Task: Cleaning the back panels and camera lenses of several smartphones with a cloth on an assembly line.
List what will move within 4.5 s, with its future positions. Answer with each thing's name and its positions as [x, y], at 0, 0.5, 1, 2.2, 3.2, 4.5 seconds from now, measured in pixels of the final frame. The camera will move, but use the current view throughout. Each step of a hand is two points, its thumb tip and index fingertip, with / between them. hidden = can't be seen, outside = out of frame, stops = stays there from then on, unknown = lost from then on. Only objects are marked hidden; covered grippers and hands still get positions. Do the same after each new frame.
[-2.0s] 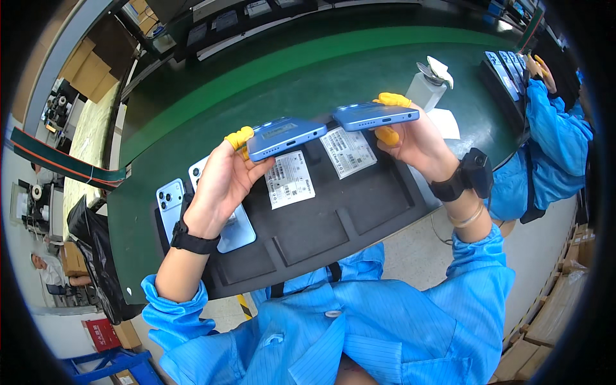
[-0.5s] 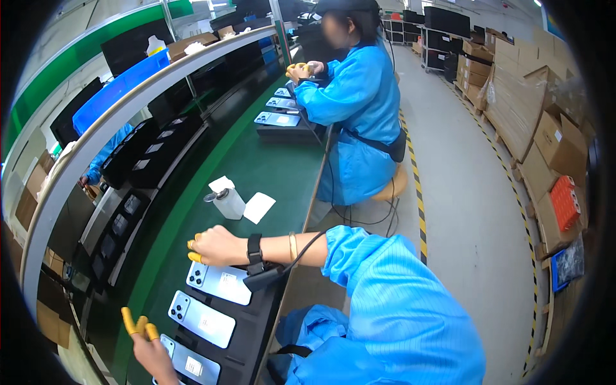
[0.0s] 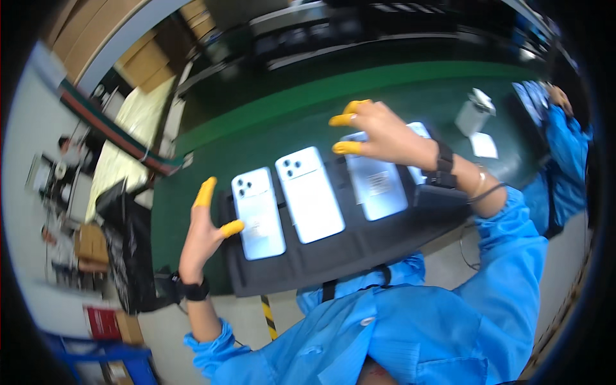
light blue smartphone: [258, 214] [254, 216] [252, 239] [268, 209] [223, 211] [255, 214]
light blue smartphone: [310, 194] [308, 197] [327, 217] [296, 191] [315, 155] [304, 169]
left hand: [243, 224]/[213, 181] [255, 219]/[232, 182] [257, 263]/[217, 217] [262, 185]/[253, 162] [217, 196]/[233, 190] [221, 250]/[213, 240]
right hand: [343, 150]/[338, 120] [327, 183]/[319, 147] [350, 230]/[330, 192] [291, 171]/[287, 144] [327, 130]/[309, 141] [455, 177]/[452, 173]

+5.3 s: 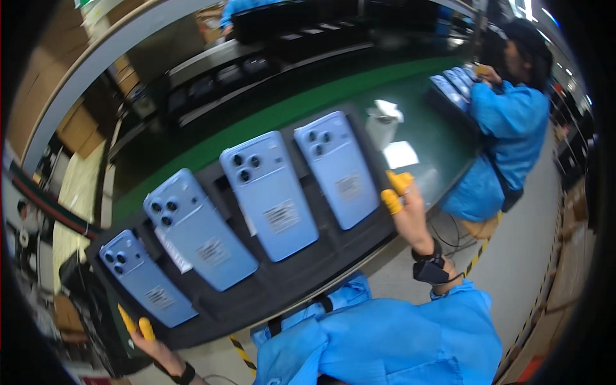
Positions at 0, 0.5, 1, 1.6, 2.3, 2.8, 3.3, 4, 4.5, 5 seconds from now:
light blue smartphone: [200, 231] [200, 231] [210, 232] [347, 53] stops
black foam tray: [245, 226] [242, 237] [244, 241] [240, 246] [246, 143] [325, 66] [351, 55] stops
black foam tray: [217, 87] [217, 87] [217, 87] [217, 87] [217, 87] [217, 87] [217, 84] [216, 96] [233, 176] [262, 242]
left hand: [139, 318]/[124, 305] [153, 304]/[134, 290] [161, 302]/[141, 288] [153, 317]/[129, 304] [146, 208]/[151, 200] [261, 115]/[258, 105] [211, 111]/[202, 97] [214, 120]/[207, 110] [221, 234]/[212, 216] [241, 249]/[240, 233]
right hand: [383, 194]/[388, 172] [367, 184]/[368, 170] [254, 261]/[258, 233] [275, 257]/[268, 239] [289, 265]/[300, 259] [295, 277]/[294, 273] [295, 279]/[294, 273] [296, 270]/[298, 268] [287, 239]/[297, 233] [279, 195]/[278, 185]

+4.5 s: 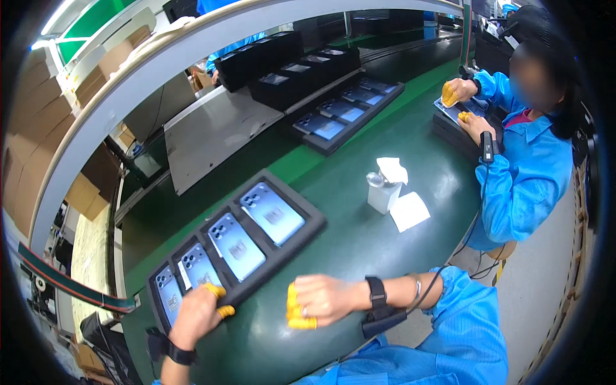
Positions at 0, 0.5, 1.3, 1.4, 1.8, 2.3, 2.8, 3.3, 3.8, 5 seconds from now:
black foam tray: [236, 252] [268, 326] stops
light blue smartphone: [200, 271] [200, 271] [200, 271] [200, 271] [200, 271] [200, 271] [200, 271] [200, 271] [200, 271] [233, 327]
light blue smartphone: [236, 246] [236, 246] [236, 246] [236, 246] [236, 246] [236, 246] [290, 312] [294, 315] [273, 299] [265, 300]
light blue smartphone: [272, 213] [272, 213] [331, 289] [334, 289] [336, 290] [337, 289] [327, 277] stops
left hand: [232, 311]/[220, 294] [251, 330]/[249, 315] [257, 308]/[252, 293] [257, 307]/[254, 293] [260, 304]/[254, 289] [248, 296]/[248, 283] [257, 296]/[247, 284] [265, 296]/[256, 285] [243, 278]/[234, 263] [216, 301]/[215, 289]
right hand: [294, 323]/[304, 315] [283, 274]/[281, 262] [310, 265]/[315, 254] [312, 264]/[317, 254] [314, 258]/[321, 247] [320, 270]/[315, 249] [310, 255]/[304, 237] [307, 246]/[300, 228] stops

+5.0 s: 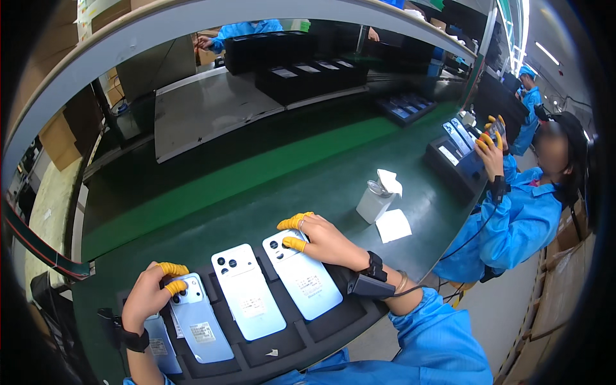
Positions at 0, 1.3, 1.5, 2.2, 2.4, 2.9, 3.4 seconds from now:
light blue smartphone: [162, 345] [159, 344] [154, 338] [147, 323] stops
light blue smartphone: [199, 319] [191, 303] stops
left hand: [182, 287]/[182, 273] [148, 304]/[145, 298] [147, 298]/[144, 291] [316, 323]/[314, 306] [311, 316]/[309, 304] [302, 310]/[300, 305] [307, 307]/[296, 298]
right hand: [287, 243]/[283, 227] [295, 235]/[293, 221] [293, 238]/[290, 225] [299, 281]/[286, 253] [316, 280]/[298, 266] [324, 305]/[300, 283] [317, 296]/[302, 282]

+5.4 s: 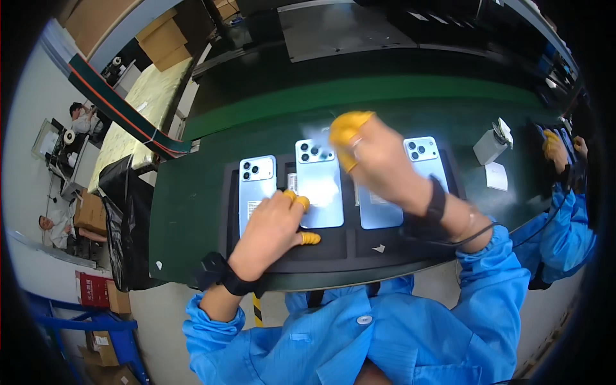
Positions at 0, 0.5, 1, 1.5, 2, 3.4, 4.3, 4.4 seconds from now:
clear protective film: [318, 138] [297, 122] [277, 108] [257, 94] [239, 205] hidden hidden hidden
left hand: [310, 229]/[304, 207] [297, 234]/[300, 226] [309, 239]/[301, 226] [289, 241]/[288, 222] [243, 251]/[239, 241] [146, 225]/[136, 218] [288, 185]/[297, 157] [318, 190]/[332, 165]
right hand: [340, 151]/[341, 142] [323, 231]/[317, 203] [323, 208]/[316, 199] [290, 120]/[287, 107] [261, 232]/[255, 216] [469, 146]/[471, 118] [503, 144]/[503, 134] [508, 144]/[507, 134]

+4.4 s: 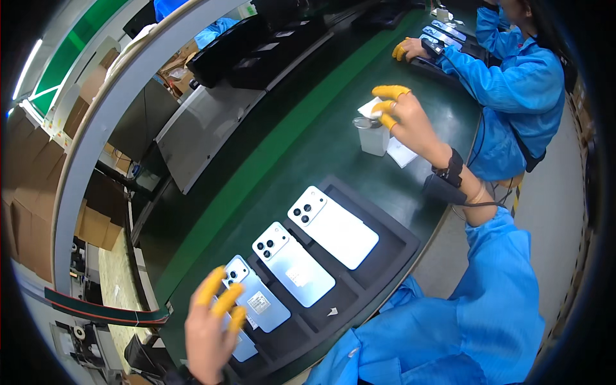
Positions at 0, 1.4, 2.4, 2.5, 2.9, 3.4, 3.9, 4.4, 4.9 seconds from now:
white cleaning cloth: [372, 108] [301, 216] [300, 198] [301, 215] [296, 201] [301, 219] [304, 207] [307, 207] [307, 199]
left hand: [237, 316]/[229, 296] [364, 271]/[361, 247] [362, 267]/[359, 245] stops
right hand: [382, 112]/[375, 104] [320, 220]/[310, 219] [317, 205]/[308, 207] [319, 213]/[310, 215] [314, 212]/[304, 210] [317, 212]/[312, 213] [320, 209]/[315, 208] [321, 209]/[315, 211] [319, 204]/[307, 201]

